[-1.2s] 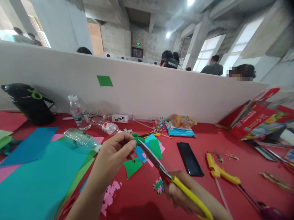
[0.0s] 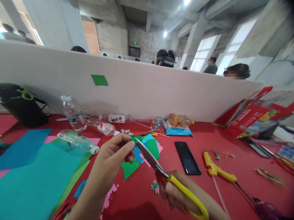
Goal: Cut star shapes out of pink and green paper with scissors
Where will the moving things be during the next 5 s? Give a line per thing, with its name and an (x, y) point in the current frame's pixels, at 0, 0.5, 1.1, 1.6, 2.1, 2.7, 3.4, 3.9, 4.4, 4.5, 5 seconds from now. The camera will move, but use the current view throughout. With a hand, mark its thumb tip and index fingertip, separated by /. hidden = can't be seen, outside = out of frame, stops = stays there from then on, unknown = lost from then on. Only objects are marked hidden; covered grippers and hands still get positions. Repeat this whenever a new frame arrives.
yellow-handled scissors: (169, 177) (161, 179) (162, 180) (161, 178) (163, 176) (161, 178) (162, 176) (163, 178) (163, 180) stops
small green paper piece: (136, 141) (135, 137) (138, 138) (138, 138) (135, 136) (131, 132) (130, 132) (133, 130) (130, 133) stops
left hand: (133, 141)/(132, 145) (134, 139)/(133, 145) (136, 140)/(135, 144) (137, 140)/(136, 142) (136, 138)/(135, 143) (129, 136)/(129, 140) (128, 138)/(128, 139) (131, 136)/(130, 136) (130, 138)/(129, 142) stops
right hand: (166, 183)/(162, 197) (158, 183)/(157, 197) (158, 183)/(156, 195) (157, 181)/(157, 194) (156, 180)/(160, 192) (154, 181)/(159, 191) (157, 182)/(169, 198) (157, 182)/(164, 194) (158, 183)/(165, 197) stops

